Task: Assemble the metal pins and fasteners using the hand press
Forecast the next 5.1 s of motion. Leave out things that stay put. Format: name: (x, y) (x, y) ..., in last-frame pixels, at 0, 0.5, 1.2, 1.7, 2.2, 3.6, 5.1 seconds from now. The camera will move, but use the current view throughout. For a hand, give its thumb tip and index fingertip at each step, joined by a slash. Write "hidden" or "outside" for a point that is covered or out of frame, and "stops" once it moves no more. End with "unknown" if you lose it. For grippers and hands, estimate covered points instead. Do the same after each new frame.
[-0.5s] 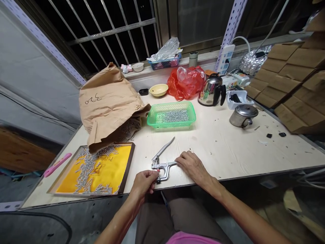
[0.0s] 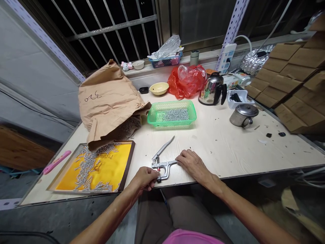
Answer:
silver hand press pliers: (164, 165) (164, 166) (164, 167) (172, 160) (172, 156) (162, 167) (163, 169)
left hand: (163, 173)/(157, 179) (163, 175)/(157, 182) (158, 172)/(157, 173) (170, 166)/(171, 151) (172, 158)/(172, 157) (156, 171)/(154, 173) (111, 156)/(114, 157)
right hand: (179, 162)/(178, 162) (175, 170)/(164, 147) (174, 170)/(170, 153) (180, 169)/(175, 153) (176, 158)/(177, 154) (171, 145)/(172, 147) (173, 149)/(170, 151)

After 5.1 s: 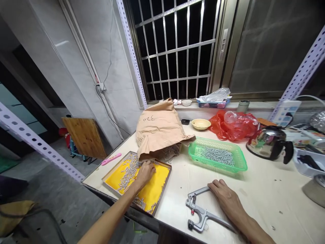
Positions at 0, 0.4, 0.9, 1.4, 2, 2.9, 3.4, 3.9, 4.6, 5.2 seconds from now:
silver hand press pliers: (200, 211) (201, 212) (200, 211) (197, 207) (196, 205) (199, 209) (199, 210) (213, 215) (211, 205) (197, 209)
small metal pin: hidden hidden hidden (168, 189) (196, 211) (197, 217) (196, 219) hidden hidden hidden
left hand: (153, 169)/(155, 171) (156, 179)/(157, 183) (157, 188)/(157, 187) (166, 191)/(167, 192) (202, 211)/(192, 217) (206, 221)/(190, 221) (202, 220)/(190, 223) (214, 223)/(223, 203) (217, 206)/(214, 202) (233, 235)/(238, 226)
right hand: (216, 190)/(211, 192) (217, 190)/(212, 192) (217, 189)/(213, 192) (216, 186)/(214, 191) (215, 184)/(214, 188) (216, 216)/(214, 189) (225, 229)/(220, 199) (226, 234)/(226, 210) (220, 207)/(223, 204) (218, 185)/(219, 185)

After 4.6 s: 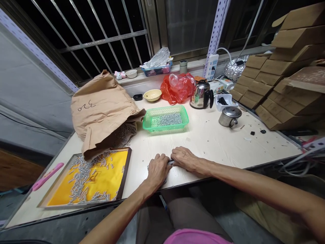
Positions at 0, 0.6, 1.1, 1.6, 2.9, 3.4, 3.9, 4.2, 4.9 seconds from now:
silver hand press pliers: (170, 164) (160, 173) (158, 167) (163, 176) (162, 172) (161, 173) (161, 173) (162, 172) (171, 166)
left hand: (170, 164)/(168, 162) (181, 177)/(184, 169) (121, 182)/(126, 178) (122, 170)/(121, 174) (161, 179)/(156, 185) (161, 179)/(155, 186) (161, 179)/(154, 187) (161, 179)/(154, 186) (170, 171)/(171, 161)
right hand: (173, 163)/(175, 160) (171, 147)/(171, 147) (156, 185)/(159, 189) (161, 123)/(159, 124) (175, 171)/(176, 173) (175, 171)/(176, 173) (174, 174)/(166, 151) (175, 173)/(167, 152) (177, 172)/(174, 164)

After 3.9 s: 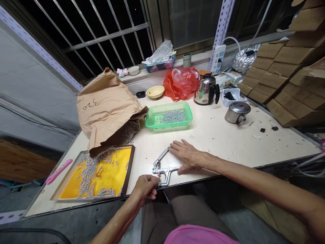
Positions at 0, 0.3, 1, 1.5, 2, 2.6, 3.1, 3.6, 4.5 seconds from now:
silver hand press pliers: (165, 170) (165, 170) (174, 164) (173, 163) (164, 172) (156, 173) (140, 180) (140, 180) (163, 176)
small metal pin: hidden hidden hidden hidden hidden hidden hidden (108, 179) (157, 182)
left hand: (164, 177)/(157, 183) (164, 176)/(157, 183) (174, 169)/(174, 159) (174, 167)/(174, 160) (185, 178)/(191, 173) (112, 172)/(115, 173) (116, 167)/(117, 169) (110, 176)/(109, 179) (159, 177)/(155, 180)
right hand: (178, 172)/(169, 149) (178, 170)/(170, 150) (180, 170)/(177, 161) (179, 167)/(177, 159) (175, 150)/(173, 149) (150, 172)/(149, 176) (155, 139)/(152, 139) (110, 171)/(109, 176) (184, 171)/(183, 175)

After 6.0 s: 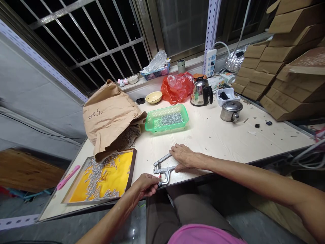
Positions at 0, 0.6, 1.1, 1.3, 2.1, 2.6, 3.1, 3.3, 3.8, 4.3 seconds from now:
silver hand press pliers: (165, 170) (175, 164) (176, 162) (175, 161) (164, 167) (159, 176) (164, 172) (166, 172) stops
small metal pin: hidden hidden hidden hidden hidden hidden hidden (130, 168) (160, 178) (161, 179)
right hand: (176, 171)/(173, 156) (182, 172)/(179, 157) (179, 165)/(181, 165) (179, 163)/(180, 157) (163, 184)/(164, 183) (156, 135)/(156, 137) (178, 170)/(177, 170) (181, 171)/(181, 173) stops

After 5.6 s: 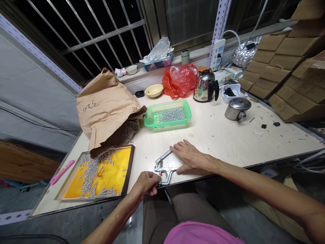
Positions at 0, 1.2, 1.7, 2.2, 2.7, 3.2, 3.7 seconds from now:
silver hand press pliers: (166, 169) (177, 161) (174, 157) (163, 165) (162, 165) (161, 166) (165, 163)
left hand: (163, 178)/(158, 184) (177, 165)/(177, 158) (177, 161)/(178, 153) (186, 173)/(190, 165) (118, 177)/(123, 172) (118, 176)/(124, 177) (156, 167)/(154, 171)
right hand: (178, 173)/(171, 148) (183, 164)/(182, 158) (181, 157)/(179, 151) (170, 148)/(169, 149) (155, 173)/(158, 175) (169, 117)/(163, 113) (178, 161)/(179, 164)

